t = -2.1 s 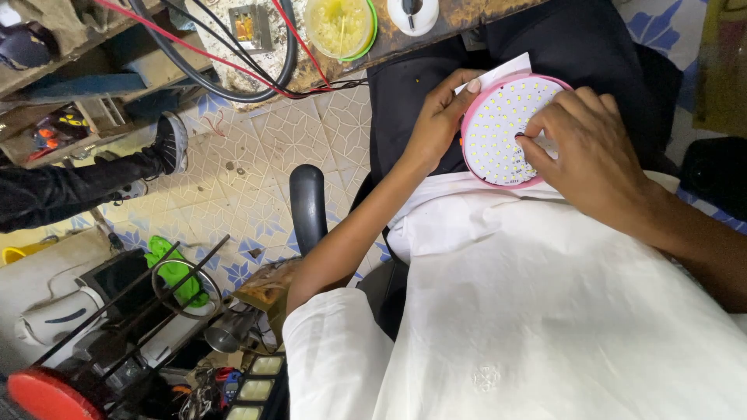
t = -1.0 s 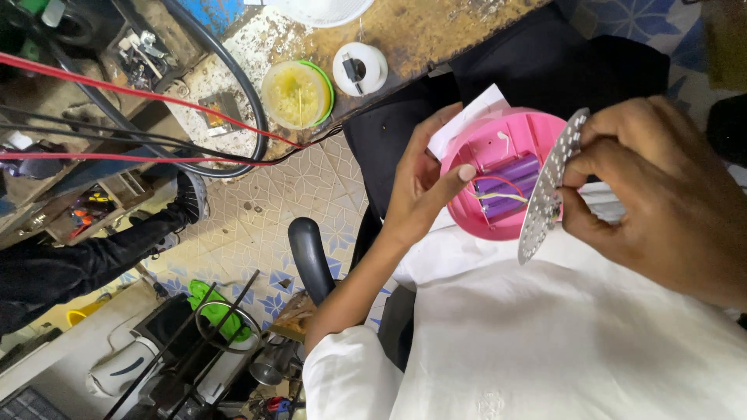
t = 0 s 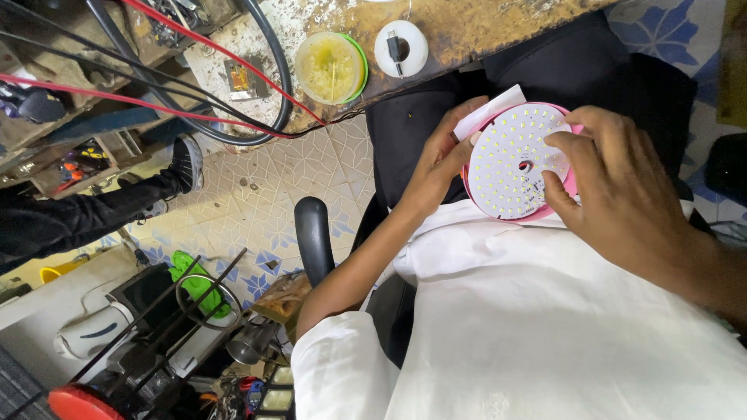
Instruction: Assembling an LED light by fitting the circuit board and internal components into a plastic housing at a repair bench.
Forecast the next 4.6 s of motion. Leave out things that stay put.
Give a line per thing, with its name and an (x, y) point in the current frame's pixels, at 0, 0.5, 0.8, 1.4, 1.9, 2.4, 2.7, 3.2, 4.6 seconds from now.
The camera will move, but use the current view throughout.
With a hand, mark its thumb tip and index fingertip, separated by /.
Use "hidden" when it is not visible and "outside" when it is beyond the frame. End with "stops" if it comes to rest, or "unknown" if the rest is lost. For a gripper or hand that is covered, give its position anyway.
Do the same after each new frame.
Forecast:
round white LED circuit board: (521, 161) (519, 161) (519, 163) (523, 165) (526, 170) (518, 161) (516, 158) (514, 158) (498, 167)
round pink plastic housing: (522, 162) (526, 163) (526, 163) (526, 164) (520, 163) (517, 162) (516, 159) (518, 160) (502, 165)
white piece of paper: (490, 110) (496, 107) (496, 107) (492, 112) (487, 113) (486, 110) (485, 108) (485, 110) (458, 114)
left hand: (476, 136)/(483, 100) (476, 134)/(488, 99) (477, 136)/(488, 100) (478, 147)/(482, 104) (477, 142)/(482, 102) (470, 136)/(482, 101) (469, 134)/(482, 101) (468, 135)/(482, 102) (466, 164)/(461, 122)
right hand: (552, 170)/(553, 138) (523, 178)/(544, 175) (527, 175)/(548, 176) (537, 175)/(548, 170) (543, 174)/(555, 166) (530, 162)/(543, 152) (529, 160)/(541, 153) (532, 160)/(540, 159) (519, 162)/(530, 119)

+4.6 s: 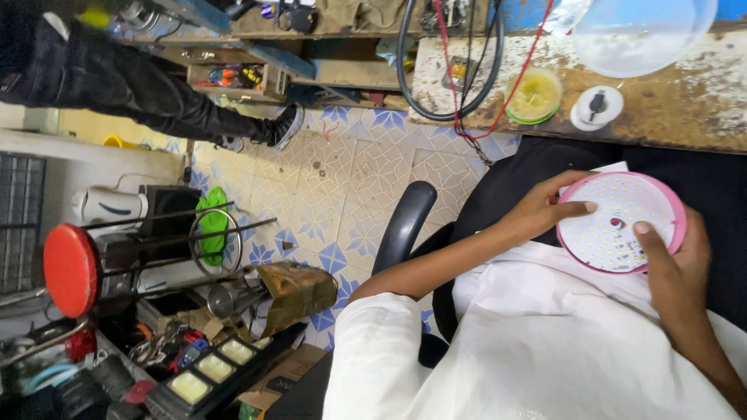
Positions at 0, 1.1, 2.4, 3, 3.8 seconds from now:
round white LED circuit board: (616, 223) (615, 195) (595, 196) stops
round pink plastic housing: (621, 223) (619, 194) (598, 194) stops
left hand: (594, 206)/(600, 179) (592, 195)/(585, 151) (583, 189)/(584, 151) stops
right hand: (642, 224)/(662, 200) (657, 181)/(670, 167) (614, 193)/(634, 155) (612, 189)/(633, 155) (596, 213)/(641, 156)

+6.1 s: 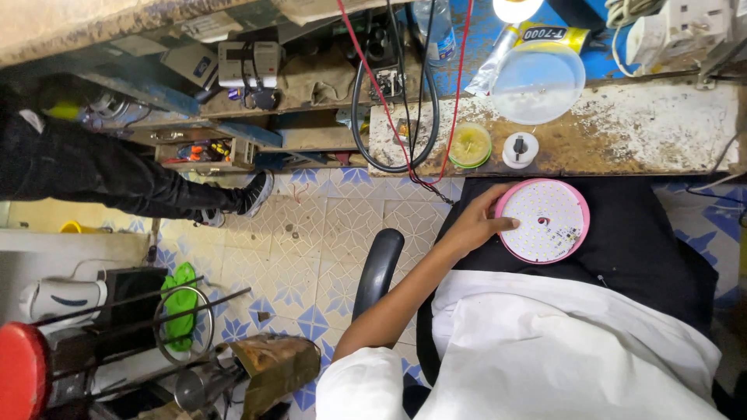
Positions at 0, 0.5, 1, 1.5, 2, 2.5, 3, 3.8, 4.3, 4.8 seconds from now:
round white LED circuit board: (542, 220) (538, 212) (534, 217) (531, 223) stops
round pink plastic housing: (543, 220) (539, 212) (533, 217) (531, 223) stops
black keypad mobile phone: hidden (646, 152) (583, 97) (569, 128) (564, 128) (558, 132) (553, 137) (538, 141) (542, 139) (546, 141)
left hand: (521, 223)/(520, 184) (516, 215)/(518, 181) (513, 217)/(517, 181) (511, 214)/(516, 192) (513, 215)/(517, 189) (513, 214)/(516, 195) (513, 216)/(515, 194) (508, 220)/(505, 208) (509, 218)/(510, 200) (512, 217)/(513, 199)

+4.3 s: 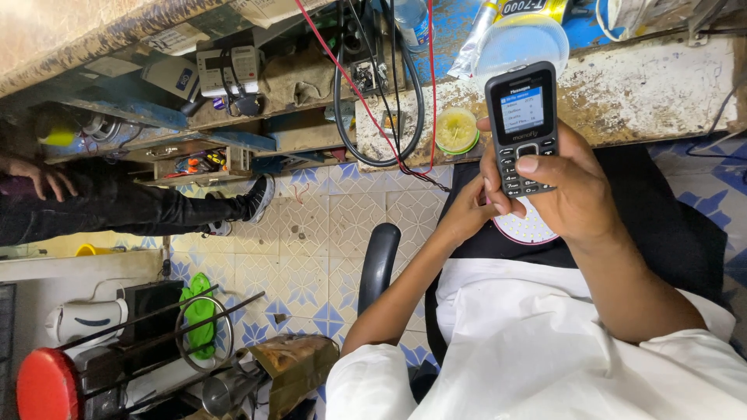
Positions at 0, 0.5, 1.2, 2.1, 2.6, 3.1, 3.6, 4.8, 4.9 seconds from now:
round white LED circuit board: (528, 215) (528, 215) (529, 217) (528, 216) (528, 216) (527, 215) (535, 209) (518, 205) (515, 204)
black keypad mobile phone: (524, 129) (529, 131) (525, 133) (521, 132) (517, 132) (517, 134) (537, 135) (655, 118) (655, 118)
left hand: (507, 207)/(506, 188) (510, 207)/(509, 187) (507, 209)/(507, 186) (504, 209)/(505, 191) (505, 209)/(505, 191) (504, 209)/(507, 194) (511, 206)/(512, 171) (496, 204)/(501, 174) (495, 205)/(500, 174)
right hand: (525, 164)/(481, 125) (530, 160)/(485, 124) (525, 168)/(482, 127) (519, 169)/(479, 128) (516, 169)/(476, 129) (530, 154)/(474, 131) (546, 158)/(518, 139) unknown

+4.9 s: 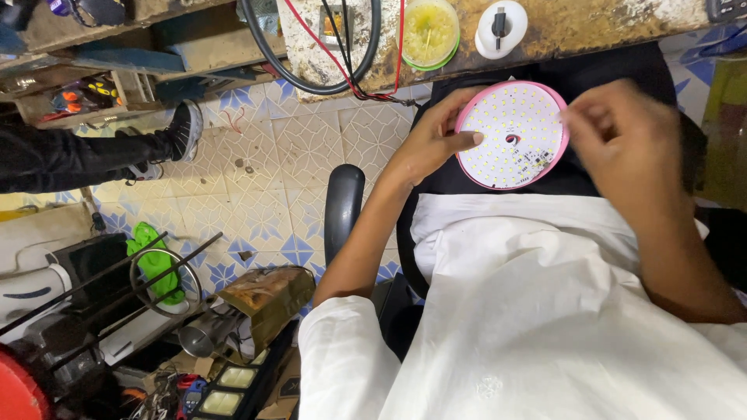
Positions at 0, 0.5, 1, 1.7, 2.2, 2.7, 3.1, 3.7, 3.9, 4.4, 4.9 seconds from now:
round white LED circuit board: (509, 135) (509, 136) (512, 136) (515, 137) (521, 136) (540, 125) (525, 134) (526, 135) (531, 139) (539, 140) (530, 132)
left hand: (484, 139)/(490, 94) (490, 139)/(495, 96) (479, 121)/(493, 95) (474, 116)/(493, 95) (472, 115)/(489, 95) (477, 114)/(490, 95) (475, 113)/(490, 97) (476, 111)/(492, 97) (474, 113)/(492, 99) (468, 112)/(489, 98) (467, 113)/(487, 99)
right hand: (574, 110)/(585, 105) (519, 149)/(526, 139) (527, 149)/(533, 141) (526, 152)/(535, 138) (535, 152)/(543, 140) (550, 137)/(559, 130) (578, 126)/(580, 109) (577, 119)/(578, 91) (573, 119)/(580, 92) (586, 146)/(589, 137) (565, 156)/(579, 137)

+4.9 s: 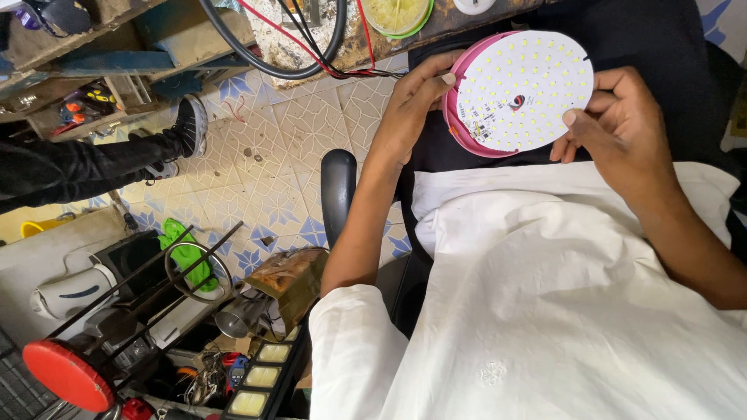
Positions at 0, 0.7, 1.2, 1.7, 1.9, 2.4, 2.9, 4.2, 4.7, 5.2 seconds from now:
round white LED circuit board: (524, 91) (516, 92) (511, 93) (510, 93) (510, 96) (485, 121) stops
round pink plastic housing: (502, 94) (502, 94) (504, 95) (506, 94) (506, 96) (479, 118) stops
right hand: (565, 114)/(580, 90) (558, 114)/(577, 61) (556, 109)/(575, 65) (552, 111)/(571, 63) (559, 94)/(571, 70) (530, 131)/(519, 76) (528, 122)/(533, 100) (533, 126)/(549, 111) (532, 128)/(548, 107) (532, 128)/(546, 106)

